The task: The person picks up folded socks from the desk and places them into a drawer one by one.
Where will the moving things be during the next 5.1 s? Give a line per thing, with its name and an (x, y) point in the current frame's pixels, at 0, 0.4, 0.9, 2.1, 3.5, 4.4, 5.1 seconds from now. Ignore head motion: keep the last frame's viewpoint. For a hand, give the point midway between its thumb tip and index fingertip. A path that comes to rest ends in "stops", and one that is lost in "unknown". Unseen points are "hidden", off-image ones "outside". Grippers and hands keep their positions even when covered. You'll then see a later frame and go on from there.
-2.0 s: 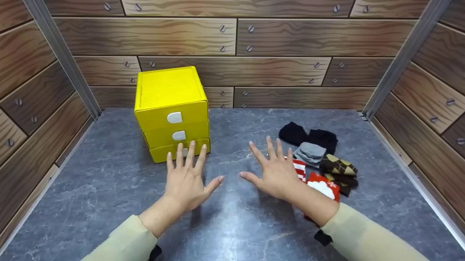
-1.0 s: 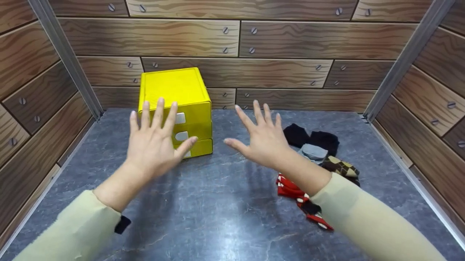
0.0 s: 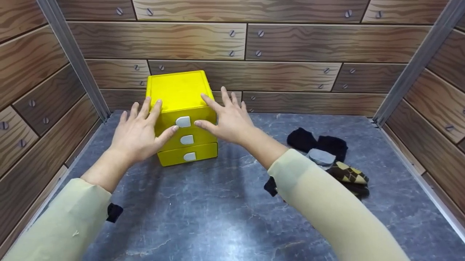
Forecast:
yellow three-drawer cabinet: (182, 116) (182, 116) (184, 116) (233, 116) (248, 115) stops
yellow drawer with white handle: (183, 121) (183, 121) (186, 122) (235, 122) (251, 121) stops

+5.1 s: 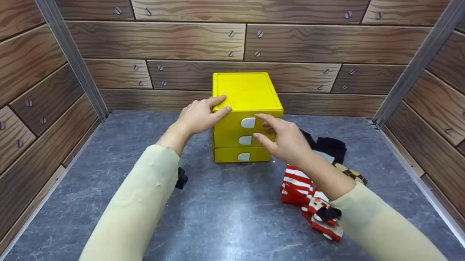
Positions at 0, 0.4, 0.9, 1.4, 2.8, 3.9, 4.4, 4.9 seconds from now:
yellow drawer with white handle: (248, 122) (248, 122) (248, 123) (249, 130) (253, 148) (256, 158) stops
right hand: (260, 129) (257, 130) (256, 132) (258, 141) (261, 159) (267, 166) stops

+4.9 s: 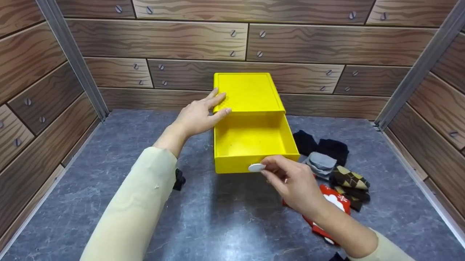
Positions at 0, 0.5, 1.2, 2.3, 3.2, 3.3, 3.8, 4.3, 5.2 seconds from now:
folded black socks: (333, 150) (333, 150) (333, 150) (333, 150) (332, 147) (332, 147) (335, 147) (335, 148) (338, 126)
right hand: (267, 172) (278, 173) (337, 136) (345, 145) (340, 155) (340, 155) (342, 154) (343, 154) (349, 129)

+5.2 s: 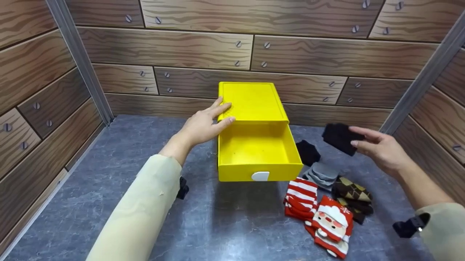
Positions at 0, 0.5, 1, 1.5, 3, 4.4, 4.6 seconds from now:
folded black socks: (341, 138) (308, 127) (263, 138) (242, 147) (237, 153) stops
right hand: (352, 140) (322, 127) (277, 136) (254, 143) (250, 158) (324, 111) (329, 114)

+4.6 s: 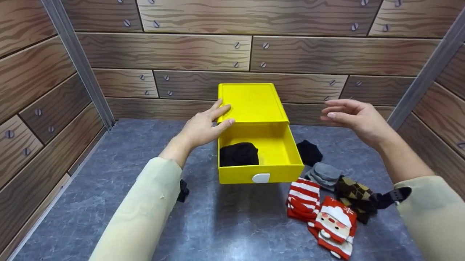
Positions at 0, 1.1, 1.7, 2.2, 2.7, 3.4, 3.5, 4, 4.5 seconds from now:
folded black socks: (310, 152) (310, 152) (310, 152) (308, 151) (308, 152) (307, 152) (308, 152) (311, 147) (316, 145)
right hand: (330, 114) (324, 137) (318, 151) (315, 155) (315, 157) (316, 155) (317, 154) (325, 144) (330, 132)

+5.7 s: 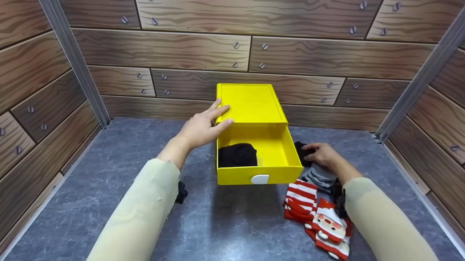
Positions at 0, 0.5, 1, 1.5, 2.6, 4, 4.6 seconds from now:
folded black socks: (304, 153) (304, 152) (311, 132) (316, 124) (271, 151) (274, 154) (274, 154)
right hand: (308, 156) (308, 152) (320, 134) (325, 124) (279, 152) (299, 147) (285, 186)

